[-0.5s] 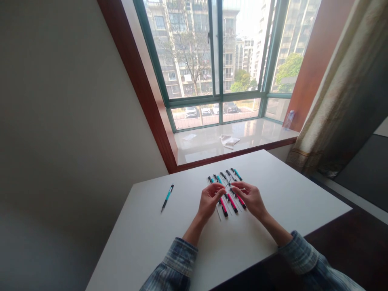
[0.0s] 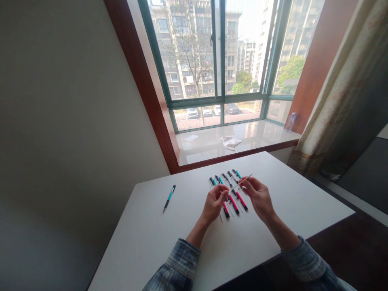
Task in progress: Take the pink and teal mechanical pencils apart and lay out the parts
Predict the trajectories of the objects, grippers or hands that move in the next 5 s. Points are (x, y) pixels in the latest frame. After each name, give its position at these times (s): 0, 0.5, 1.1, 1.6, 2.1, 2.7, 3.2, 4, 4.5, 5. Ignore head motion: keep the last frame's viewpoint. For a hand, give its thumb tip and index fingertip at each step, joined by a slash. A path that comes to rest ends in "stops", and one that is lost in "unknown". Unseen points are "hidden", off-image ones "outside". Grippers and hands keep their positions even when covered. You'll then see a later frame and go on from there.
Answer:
pink pencil barrel: (222, 193) (221, 194) (215, 189) (216, 189) (216, 189) (216, 189) (216, 189) (217, 190) (225, 198) (218, 190)
thin refill of pink pencil: (244, 180) (232, 195) (239, 200) (247, 200) (249, 204) (248, 204) (249, 204) (249, 204) hidden hidden
left hand: (230, 190)/(230, 193) (233, 194)/(233, 196) (225, 187)/(226, 190) (226, 188)/(226, 192) (227, 188)/(226, 192) (227, 188)/(226, 192) (226, 187)/(227, 190) (226, 187)/(228, 188) (236, 197)/(238, 204) (229, 189)/(232, 193)
right hand: (243, 182)/(240, 181) (231, 199)/(230, 198) (242, 205)/(239, 205) (249, 200)/(247, 201) (254, 209)/(249, 204) (252, 206)/(248, 204) (253, 195)/(247, 190) (252, 194)/(246, 187) (233, 202)/(226, 194) (242, 192)/(238, 184)

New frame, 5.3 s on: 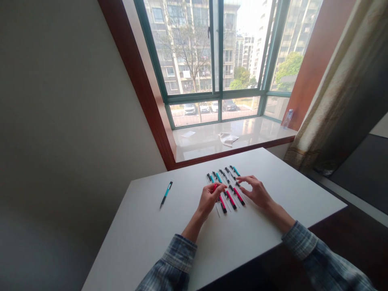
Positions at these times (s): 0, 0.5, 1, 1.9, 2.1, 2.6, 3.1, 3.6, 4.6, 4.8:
pink pencil barrel: (216, 186) (216, 184) (221, 195) (227, 189) (230, 187) (248, 179) (250, 190) (247, 190) (245, 191) (247, 194)
left hand: (226, 184)/(228, 189) (221, 182)/(226, 184) (222, 183)/(229, 181) (222, 187)/(221, 185) (225, 190)/(223, 187) (224, 190)/(222, 188) (224, 189)/(222, 189) (225, 190)/(223, 189) (226, 191)/(226, 188) (227, 192)/(227, 189)
right hand: (241, 187)/(236, 179) (241, 187)/(236, 182) (225, 201)/(227, 199) (235, 192)/(235, 189) (237, 185)/(237, 179) (253, 182)/(253, 179) (254, 198)/(249, 195) (252, 199)/(248, 199) (251, 199)/(247, 198) (245, 197)/(242, 192)

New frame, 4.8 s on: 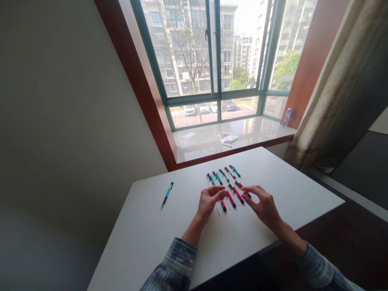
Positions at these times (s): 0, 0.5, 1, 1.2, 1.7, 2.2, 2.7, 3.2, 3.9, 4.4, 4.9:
teal mechanical pencil (barrel): (167, 194) (167, 194) (167, 194) (167, 194) (167, 194) (167, 194) (167, 193) (179, 187) (223, 195) (229, 193) (216, 187)
black clip cap of teal pencil: (172, 184) (172, 184) (172, 184) (172, 184) (172, 184) (172, 184) (171, 186) (185, 195) hidden hidden hidden
left hand: (227, 190)/(226, 188) (230, 193)/(230, 192) (220, 185)/(218, 179) (220, 185)/(218, 180) (220, 185)/(219, 181) (203, 186)/(204, 178) (165, 201)/(157, 187) (172, 177)/(168, 172) (235, 196)/(238, 194) (232, 195)/(234, 193) (219, 189)/(220, 186)
right hand: (243, 196)/(241, 191) (230, 192)/(229, 191) (242, 182)/(240, 182) (242, 187)/(239, 188) (241, 188)/(238, 188) (243, 185)/(241, 186) (247, 181)/(245, 181) (248, 179)/(246, 180) (242, 187)/(246, 197) (235, 192)/(236, 197) (220, 184)/(222, 188)

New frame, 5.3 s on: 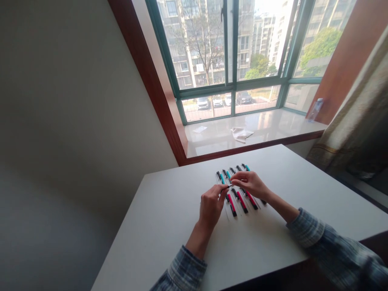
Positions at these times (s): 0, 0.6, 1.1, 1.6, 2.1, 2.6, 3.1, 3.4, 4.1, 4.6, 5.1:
teal mechanical pencil (barrel): (225, 189) (224, 190) (221, 188) (219, 190) (216, 189) (220, 187) (222, 192) (220, 192) (223, 193) (227, 195) (227, 199)
small silver pencil tip: (230, 185) (231, 186) (260, 169) (250, 177) (251, 177) hidden hidden hidden hidden hidden hidden
black clip cap of teal pencil: hidden hidden hidden hidden (219, 184) (225, 184) (229, 188) (227, 185) (230, 184) stops
left hand: (228, 190)/(230, 187) (228, 190)/(229, 187) (224, 189)/(227, 186) (224, 189)/(226, 186) (219, 189)/(224, 183) (225, 189)/(229, 184) (229, 190)/(227, 189) (227, 189)/(227, 188) (229, 188)/(228, 188) stops
right hand: (233, 184)/(230, 183) (234, 185)/(232, 182) (259, 170)/(258, 167) (256, 182)/(251, 179) (254, 181)/(251, 179) (237, 180)/(245, 189) (231, 182)/(237, 189) (231, 184)/(230, 179) (232, 184)/(231, 172) stops

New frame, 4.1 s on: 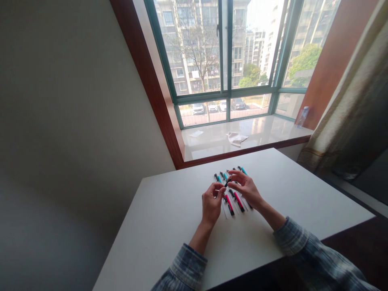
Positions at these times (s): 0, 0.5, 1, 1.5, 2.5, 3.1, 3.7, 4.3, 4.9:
teal mechanical pencil (barrel): (222, 191) (226, 193) (225, 196) (226, 198) (226, 196) (225, 200) stops
black clip cap of teal pencil: (227, 183) (229, 183) (229, 182) (230, 183) (227, 178) (239, 161) (254, 182) (252, 182) hidden
right hand: (230, 184)/(229, 173) (231, 184)/(229, 171) (231, 183)/(228, 172) (231, 185)/(228, 173) (229, 179)/(224, 165) (240, 163)/(239, 156) (254, 183)/(252, 177) (252, 184)/(250, 179) (246, 181)/(245, 179)

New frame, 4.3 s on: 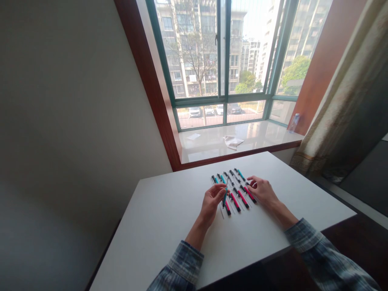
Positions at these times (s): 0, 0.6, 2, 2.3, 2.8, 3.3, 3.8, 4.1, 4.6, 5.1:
teal mechanical pencil (barrel): (224, 199) (224, 199) (218, 195) (219, 195) (212, 191) (212, 191) (213, 192) (213, 192) (220, 198) hidden
thin refill of teal pencil: (227, 183) (227, 183) (231, 194) (231, 194) (229, 194) (257, 195) (254, 194) (253, 193) hidden hidden
left hand: (227, 190)/(227, 187) (227, 189)/(225, 189) (232, 193)/(231, 195) (231, 193)/(230, 195) (222, 185)/(222, 188) (222, 185)/(223, 187) (224, 186)/(224, 189) (224, 186)/(224, 189) (234, 194)/(236, 198) (232, 194)/(238, 200)
right hand: (248, 185)/(246, 181) (243, 182)/(242, 180) (230, 197)/(231, 196) (229, 197)/(232, 198) (236, 202)/(233, 200) (259, 196)/(257, 194) (257, 195)/(254, 195) (256, 195)/(254, 195) (244, 199)/(239, 190) (238, 201)/(231, 195)

